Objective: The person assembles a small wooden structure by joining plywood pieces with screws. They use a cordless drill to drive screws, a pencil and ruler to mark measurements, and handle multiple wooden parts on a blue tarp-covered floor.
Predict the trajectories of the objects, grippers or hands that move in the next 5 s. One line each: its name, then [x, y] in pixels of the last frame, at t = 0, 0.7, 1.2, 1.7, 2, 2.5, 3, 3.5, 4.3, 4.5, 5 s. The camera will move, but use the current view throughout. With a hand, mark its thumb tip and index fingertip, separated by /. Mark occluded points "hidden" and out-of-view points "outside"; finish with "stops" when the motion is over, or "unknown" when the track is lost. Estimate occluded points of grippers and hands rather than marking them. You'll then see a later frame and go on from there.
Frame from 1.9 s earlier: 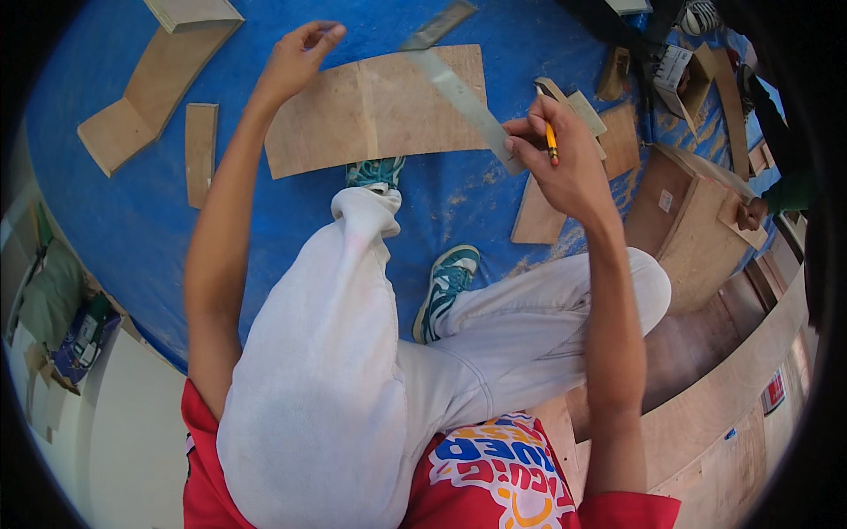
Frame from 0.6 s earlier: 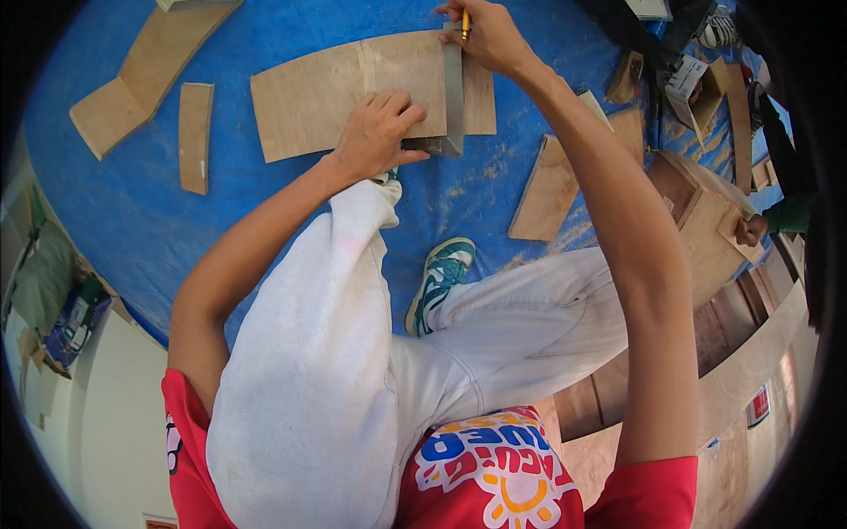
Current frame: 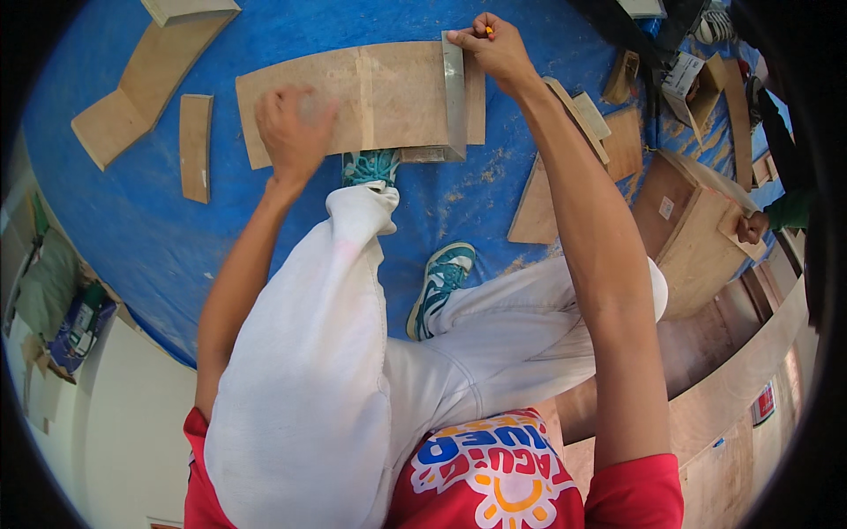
large rectangular plywood panel: [363, 98] [363, 94] [363, 94] [363, 94] [363, 94] [363, 94] [363, 94] [363, 94] [380, 46] [440, 19] outside
metal try square: [455, 114] [452, 120] [440, 120] [441, 119] [442, 119] [443, 120] [439, 118] [436, 112] [421, 47] [497, 43] outside
yellow pencil: [488, 30] [492, 54] [479, 50] [478, 47] [477, 46] [478, 48] [477, 48] [501, 95] [478, 78] [568, 122] outside
left hand: [349, 109]/[316, 81] [403, 169]/[417, 146] [390, 168]/[401, 150] [393, 167]/[422, 148] [393, 164]/[440, 151] [391, 164]/[436, 151] [396, 169]/[439, 137] [396, 161]/[434, 130] [377, 131]/[420, 119] [390, 142]/[462, 145] outside
right hand: [449, 36]/[474, 37] [455, 40]/[475, 49] [445, 43]/[461, 50] [444, 39]/[460, 47] [445, 37]/[463, 45] [445, 38]/[461, 46] [446, 38]/[459, 43] [482, 92]/[482, 78] [427, 78]/[483, 77] [511, 93]/[575, 114] outside/[591, 528]

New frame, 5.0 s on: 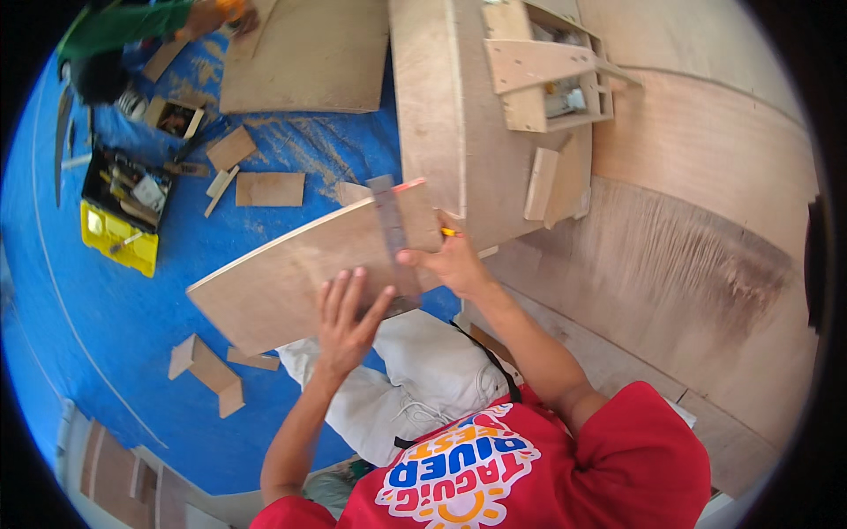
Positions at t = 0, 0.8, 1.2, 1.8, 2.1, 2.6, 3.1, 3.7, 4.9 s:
large rectangular plywood panel: [322, 268] [429, 197] [439, 193] [421, 212] [437, 216] stops
metal try square: [398, 258] [496, 209] [504, 209] [492, 216] [489, 213] stops
yellow pencil: [451, 233] [526, 204] [521, 222] [512, 226] stops
left hand: [371, 309]/[389, 289] [376, 212]/[338, 210] [391, 194]/[347, 191] [367, 243]/[320, 250] [473, 266]/[445, 266] [466, 247]/[452, 250] [466, 247]/[450, 247] [477, 242]/[450, 247] [473, 246]/[446, 249]
right hand: [397, 257]/[407, 218] [499, 209]/[523, 187] [490, 236]/[513, 191] [483, 247]/[500, 199] [482, 246]/[497, 203] [485, 234]/[504, 220] [485, 234]/[509, 220] [488, 233]/[508, 221] [487, 238]/[497, 215]

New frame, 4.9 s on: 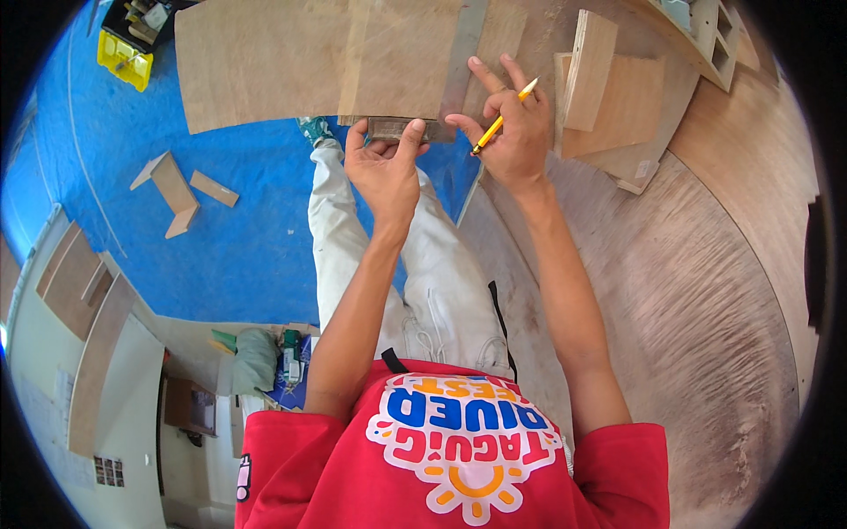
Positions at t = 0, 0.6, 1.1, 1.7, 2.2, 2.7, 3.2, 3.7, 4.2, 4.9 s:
yellow pencil: [503, 118] [500, 87] [506, 89] [505, 87] [505, 86] [527, 96] [504, 125] [488, 126] [485, 124] [482, 123]
right hand: [449, 121]/[476, 89] [451, 116]/[467, 39] [453, 118]/[469, 39] [452, 119]/[470, 39] [449, 119]/[468, 38] [470, 91]/[494, 51] [480, 115]/[476, 108] [463, 122]/[470, 120] stops

